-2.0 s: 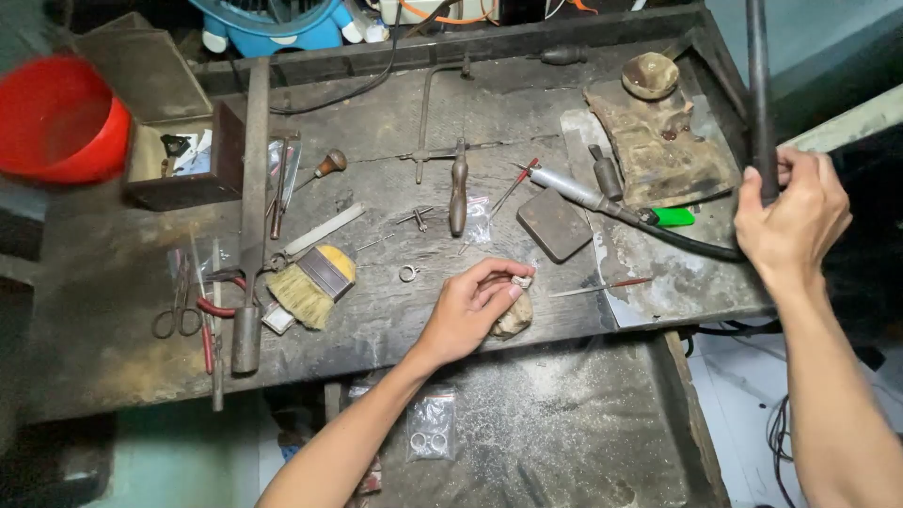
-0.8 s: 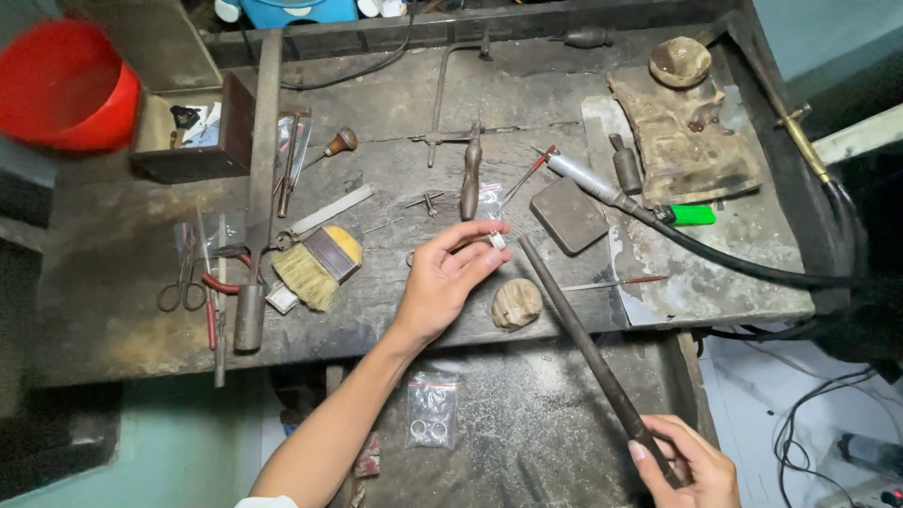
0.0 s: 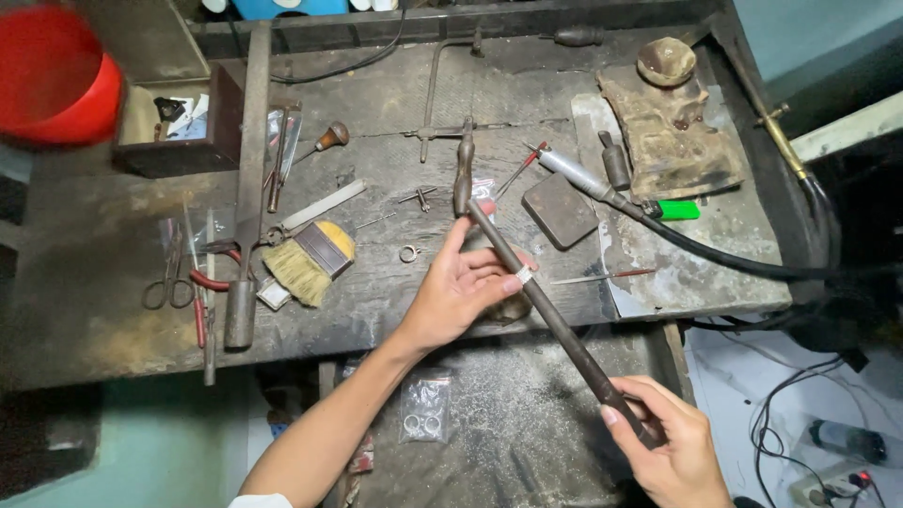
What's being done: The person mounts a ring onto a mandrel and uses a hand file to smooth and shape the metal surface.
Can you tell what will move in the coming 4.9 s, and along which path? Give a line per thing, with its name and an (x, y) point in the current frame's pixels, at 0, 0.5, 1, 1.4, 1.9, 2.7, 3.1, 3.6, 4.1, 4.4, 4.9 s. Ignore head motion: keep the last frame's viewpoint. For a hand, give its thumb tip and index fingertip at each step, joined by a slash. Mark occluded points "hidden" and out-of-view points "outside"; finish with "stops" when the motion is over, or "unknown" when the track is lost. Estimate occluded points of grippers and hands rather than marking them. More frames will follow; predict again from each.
tapered steel ring mandrel: (563, 329) (548, 313) (554, 335) (549, 337) (545, 336) (549, 335) (547, 329) (549, 330) (547, 355) (526, 418) (530, 401)
wide patterned silver ring: (523, 275) (542, 304) (546, 317) (539, 316) (538, 313) (546, 329) (545, 321) (547, 321) (545, 350) (505, 413) (501, 411)
left hand: (518, 286)/(495, 205) (538, 316)/(539, 255) (540, 328)/(552, 292) (533, 319)/(552, 291) (532, 317)/(549, 298) (540, 338)/(560, 296) (543, 327)/(556, 304) (545, 330)/(559, 299) (522, 365)/(521, 312) (500, 438)/(475, 410) (502, 426)/(504, 404)
right hand: (605, 411)/(606, 390) (592, 395)/(591, 370) (593, 414)/(567, 370) (588, 422)/(568, 370) (583, 399)/(552, 381) (594, 406)/(571, 406) (582, 400)/(563, 388) (580, 407)/(568, 380) (593, 425)/(580, 396) (578, 449)/(562, 430) (573, 404)/(583, 387)

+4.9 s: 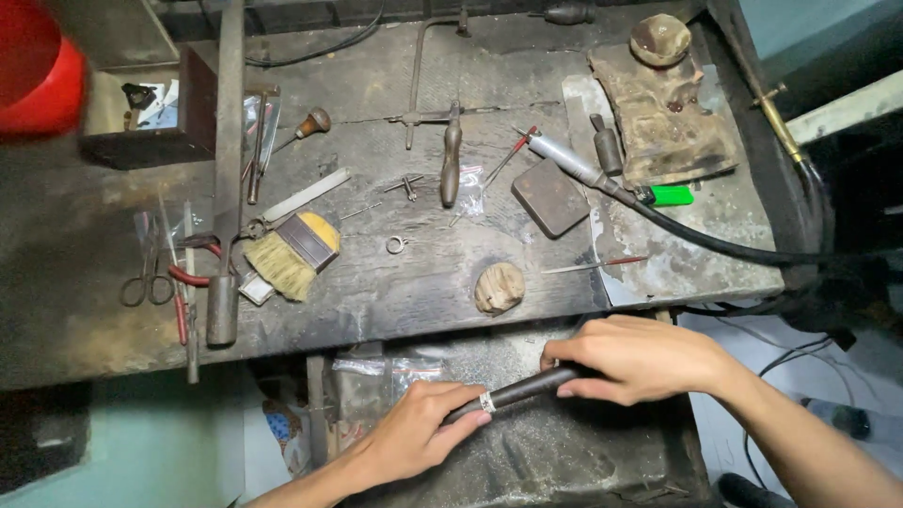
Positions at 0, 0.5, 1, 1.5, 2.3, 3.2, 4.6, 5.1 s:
tapered steel ring mandrel: (516, 391) (523, 374) (523, 377) (532, 360) (526, 236) (536, 233) stops
wide patterned silver ring: (487, 402) (490, 399) (489, 405) (499, 390) (491, 307) stops
small hand tool with round wooden handle: (306, 128) (306, 128) hidden hidden (537, 336) (538, 335) (535, 324) (523, 321)
left hand: (487, 417)/(490, 394) (492, 404)/(472, 433) (488, 411)/(478, 437) (500, 398)/(494, 423) (497, 320)/(504, 309) (499, 316)/(501, 312) (496, 314)/(500, 306) (497, 315)/(503, 301)
right hand: (560, 394)/(570, 376) (519, 339)/(531, 311) (368, 161)/(285, 119) (363, 107)/(346, 92) (538, 342)/(522, 319) (516, 323)/(505, 308) (519, 319)/(507, 318) (513, 322)/(513, 324)

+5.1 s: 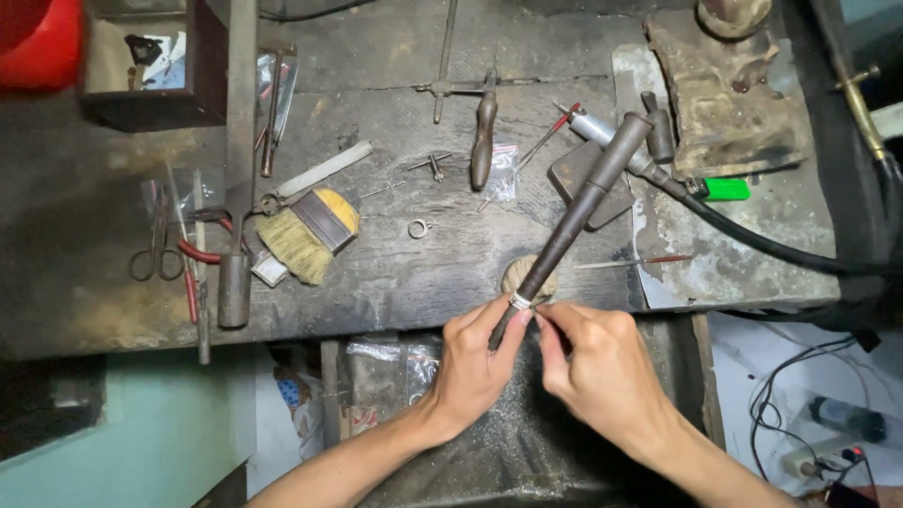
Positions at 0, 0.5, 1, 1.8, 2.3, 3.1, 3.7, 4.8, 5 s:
right hand: (542, 325)/(542, 327) (544, 326)/(538, 324) (547, 325)/(549, 334) (546, 325)/(559, 345) (552, 323)/(560, 342) (547, 341)/(561, 346) (547, 327)/(548, 336) (551, 344)/(556, 337) (549, 330)/(556, 342)

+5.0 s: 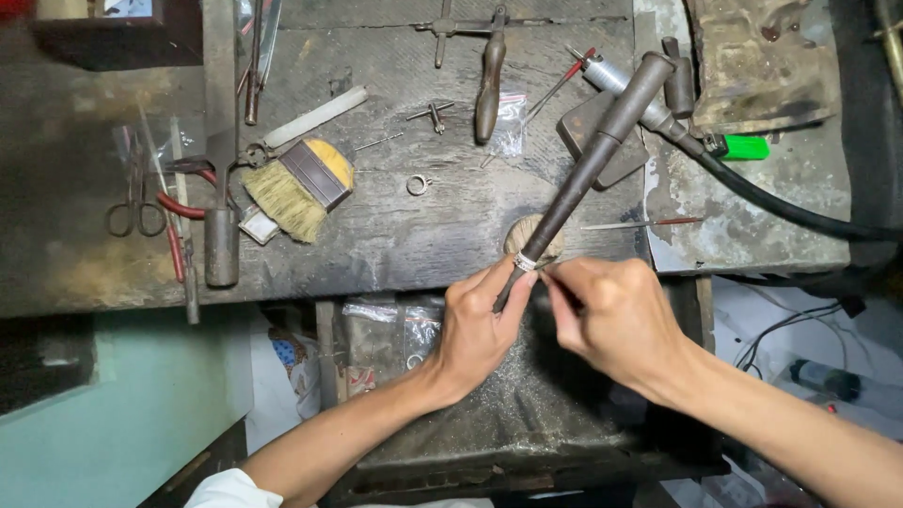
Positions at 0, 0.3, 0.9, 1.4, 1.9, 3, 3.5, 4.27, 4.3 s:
small hand tool with round wooden handle: (566, 292) (576, 291) (594, 293) (610, 296) (591, 300) (578, 294) (572, 295) hidden hidden
left hand: (530, 282)/(534, 265) (530, 279)/(533, 265) (528, 280)/(531, 266) (529, 279)/(539, 286) (530, 277)/(534, 294) (529, 278)/(524, 260) (526, 275)/(527, 261) (527, 280)/(524, 254) (527, 280)/(524, 254)
right hand: (553, 290)/(560, 302) (553, 281)/(554, 288) (555, 307)/(571, 305) (580, 285)/(576, 264) (561, 288)/(553, 260) (549, 280)/(538, 267) (548, 278)/(537, 278) (555, 299)/(550, 291) (556, 299)/(551, 293)

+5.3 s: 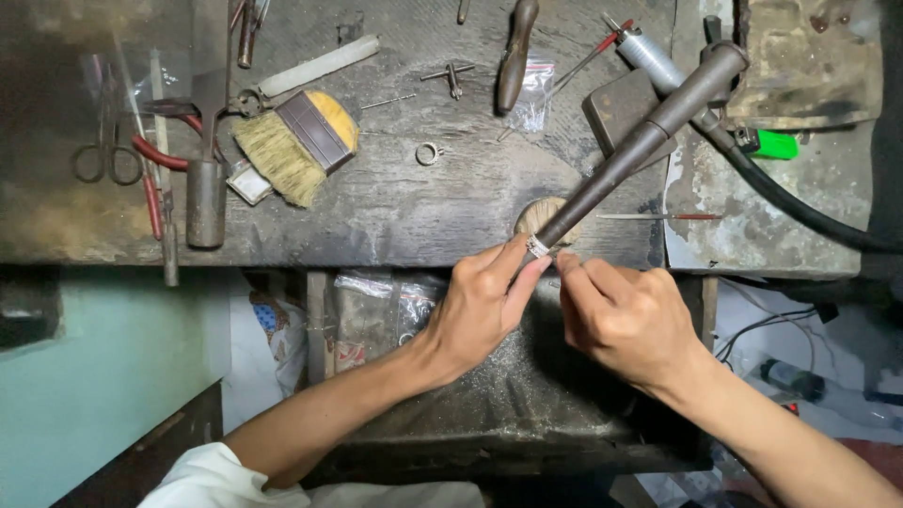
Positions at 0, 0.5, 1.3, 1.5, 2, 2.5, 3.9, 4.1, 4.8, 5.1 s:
small hand tool with round wooden handle: hidden hidden (613, 289) (610, 291) (609, 289) (601, 287) (584, 302) stops
left hand: (542, 267)/(540, 236) (542, 269)/(535, 237) (542, 264)/(544, 260) (543, 262)/(550, 254) (543, 261)/(542, 275) (539, 262)/(550, 271) (539, 263)/(537, 246) (541, 262)/(537, 245) (539, 266)/(537, 241) (536, 270)/(530, 235)
right hand: (566, 292)/(570, 279) (565, 290)/(565, 274) (591, 277)/(593, 250) (587, 280)/(583, 257) (597, 271)/(588, 245) (585, 274)/(588, 244) (563, 272)/(552, 253) (563, 272)/(552, 253) (562, 275)/(555, 265) (562, 275)/(558, 266)

